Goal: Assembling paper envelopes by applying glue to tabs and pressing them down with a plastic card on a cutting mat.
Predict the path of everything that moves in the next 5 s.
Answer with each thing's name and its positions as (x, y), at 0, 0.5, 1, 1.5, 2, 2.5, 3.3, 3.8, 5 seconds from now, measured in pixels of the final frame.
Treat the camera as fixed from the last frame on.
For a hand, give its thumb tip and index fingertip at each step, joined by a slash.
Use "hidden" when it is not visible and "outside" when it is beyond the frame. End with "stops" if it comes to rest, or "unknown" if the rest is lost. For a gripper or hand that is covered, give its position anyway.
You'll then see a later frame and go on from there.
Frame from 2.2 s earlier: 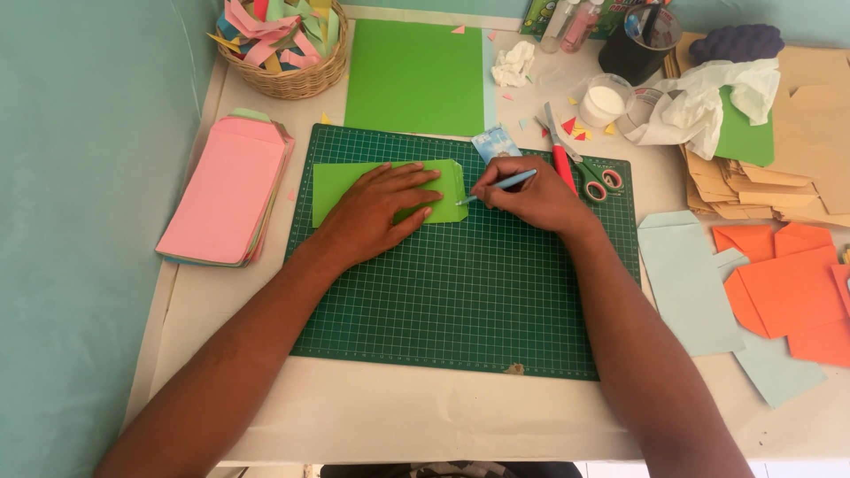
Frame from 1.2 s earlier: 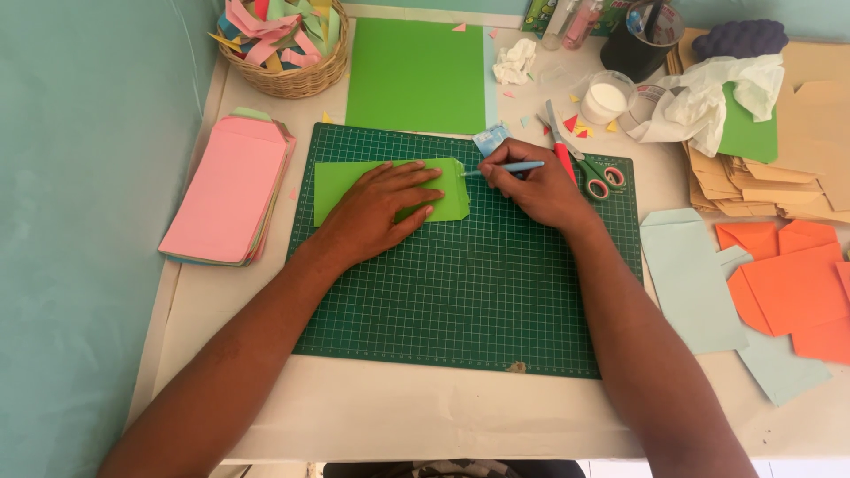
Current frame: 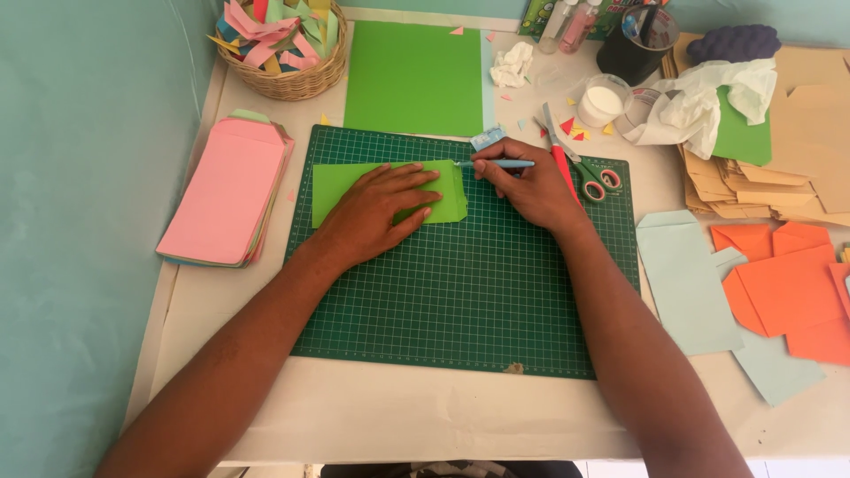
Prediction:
light blue glue brush: (498, 163) (495, 170) (494, 170) (491, 169) (495, 176) (502, 185) (495, 167) (504, 175) (502, 175)
right hand: (476, 165)/(472, 157) (473, 173)/(468, 168) (474, 173)/(468, 166) (473, 168)/(466, 157) (474, 176)/(467, 169) (477, 184)/(469, 183) (478, 170)/(468, 162) (485, 181)/(476, 178) (484, 176)/(475, 176)

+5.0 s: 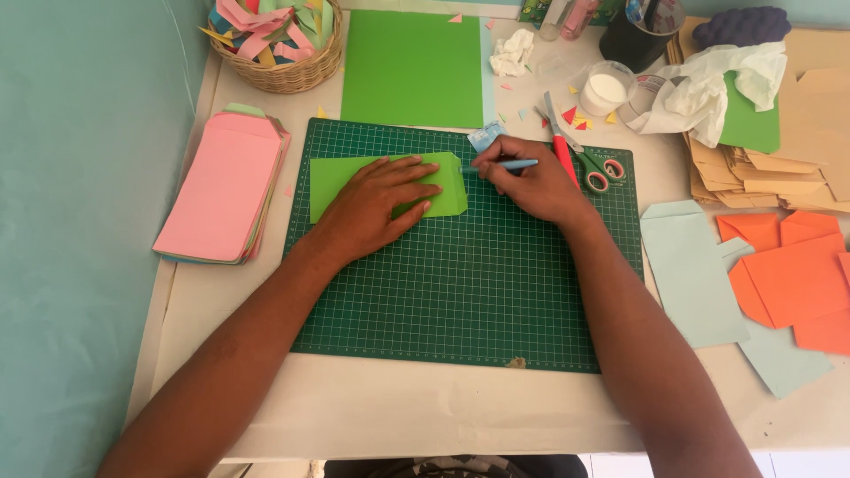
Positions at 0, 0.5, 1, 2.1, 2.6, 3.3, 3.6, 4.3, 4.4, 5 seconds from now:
light blue glue brush: (502, 166) (506, 179) (653, 94) (503, 171) (504, 176) (505, 177) (502, 178) (500, 182) (503, 180) (509, 170)
right hand: (484, 168)/(475, 168) (484, 182)/(477, 182) (640, 77)/(633, 81) (483, 178)/(480, 171) (480, 186)/(475, 183) (482, 189)/(479, 186) (479, 188)/(478, 187) (477, 196)/(474, 195) (477, 195)/(475, 195) (481, 184)/(481, 183)

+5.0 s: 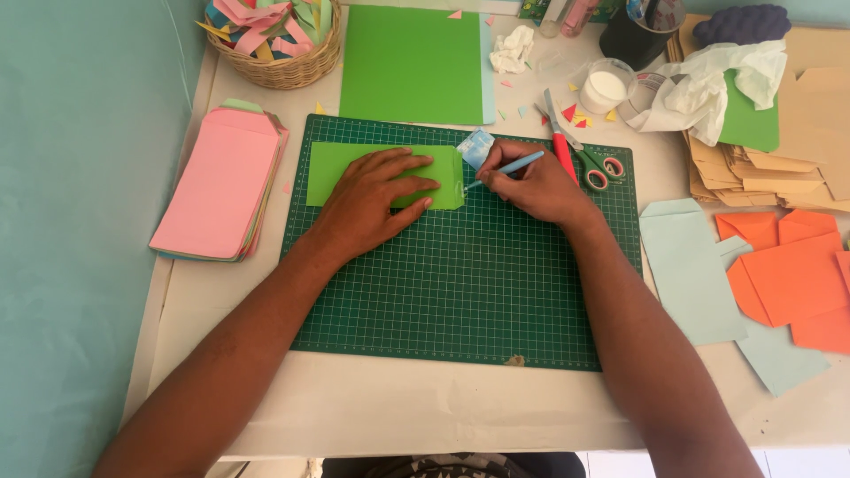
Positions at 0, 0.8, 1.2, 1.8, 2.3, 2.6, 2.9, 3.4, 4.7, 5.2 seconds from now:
light blue glue brush: (509, 167) (500, 168) (500, 179) (501, 177) (499, 179) (502, 176) (502, 175) (505, 171) (619, 72) (616, 76)
right hand: (481, 181)/(480, 181) (478, 179)/(473, 177) (476, 193)/(473, 193) (476, 189)/(472, 186) (473, 192)/(471, 191) (475, 189)/(473, 186) (476, 182)/(474, 181) (479, 179)/(477, 177) (610, 81)/(619, 75) (486, 173)/(509, 151)

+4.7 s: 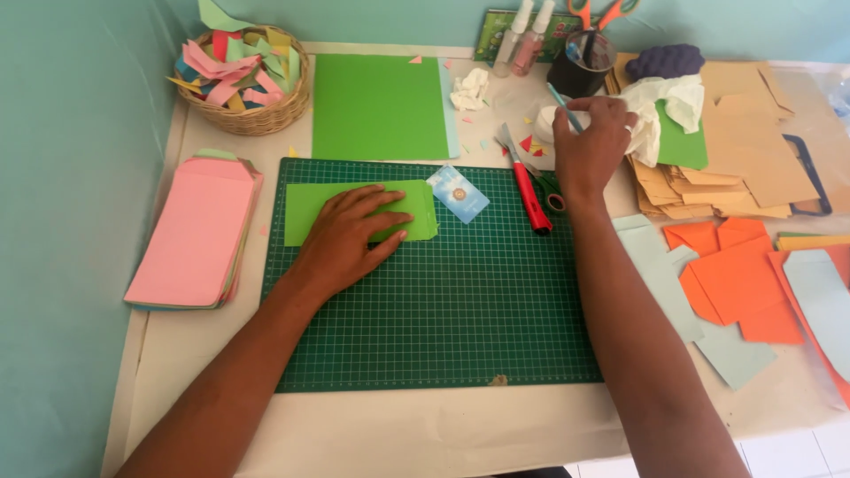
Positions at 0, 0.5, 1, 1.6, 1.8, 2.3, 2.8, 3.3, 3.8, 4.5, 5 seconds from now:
blue plastic card: (458, 194) (456, 197) (473, 185) (451, 202) (451, 204) (449, 207) (444, 206) (447, 211) (442, 211) (436, 210) (434, 207)
right hand: (560, 116)/(566, 111) (456, 204)/(475, 182) (471, 187)/(479, 177) (453, 201)/(455, 203) (448, 203)/(451, 202) (441, 204)/(445, 207) (438, 205)/(443, 206) (443, 211)/(451, 213) (440, 211)/(449, 212) (437, 210)/(446, 211) (439, 201)/(443, 205)

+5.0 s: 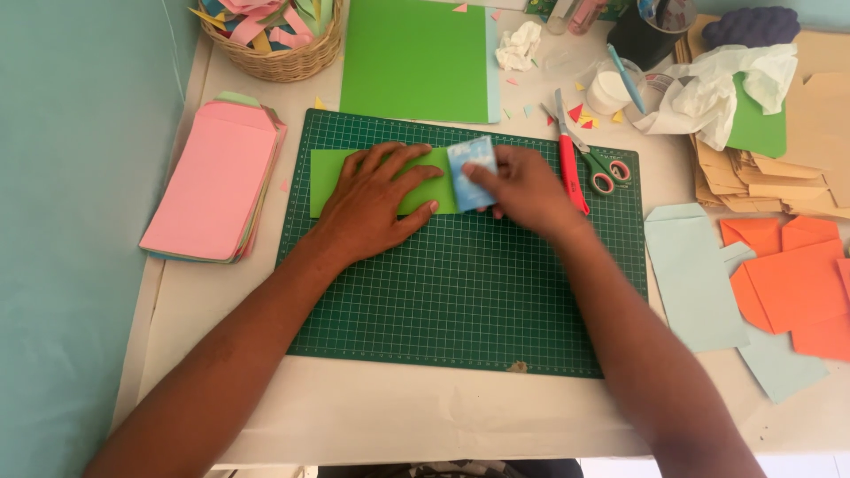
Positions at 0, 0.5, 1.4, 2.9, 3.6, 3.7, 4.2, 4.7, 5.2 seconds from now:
blue plastic card: (473, 174) (478, 179) (473, 176) (496, 169) (491, 212) stops
right hand: (472, 169)/(476, 174) (471, 176)/(476, 181) (465, 170)/(471, 181) (487, 166)/(485, 166) (481, 218)/(485, 208) stops

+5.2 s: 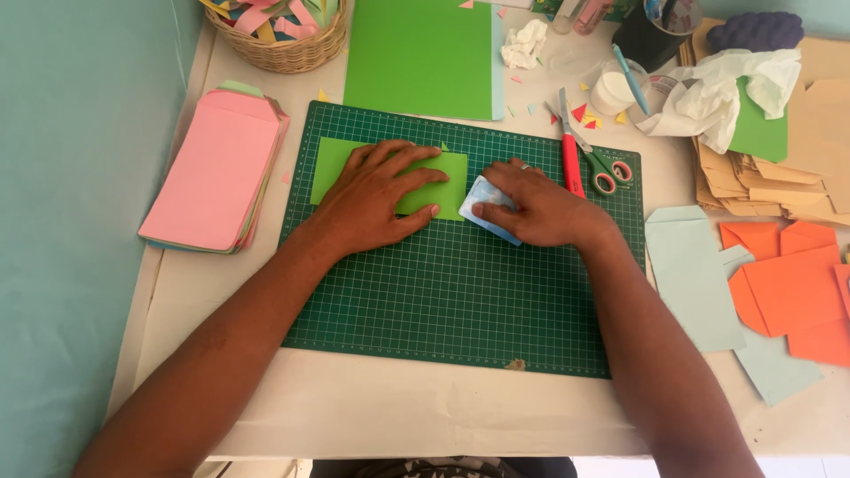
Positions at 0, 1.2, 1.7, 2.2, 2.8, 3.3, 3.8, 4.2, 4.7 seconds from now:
blue plastic card: (491, 208) (489, 201) (494, 207) (490, 198) (488, 197) (492, 199) (494, 193) (490, 190) (493, 186)
right hand: (478, 214)/(484, 206) (475, 203)/(484, 196) (477, 207)/(487, 199) (477, 200)/(489, 192) (475, 195)/(487, 188) (474, 198)/(488, 190) (475, 192)/(491, 185) (474, 186)/(488, 182) (473, 184)/(498, 183)

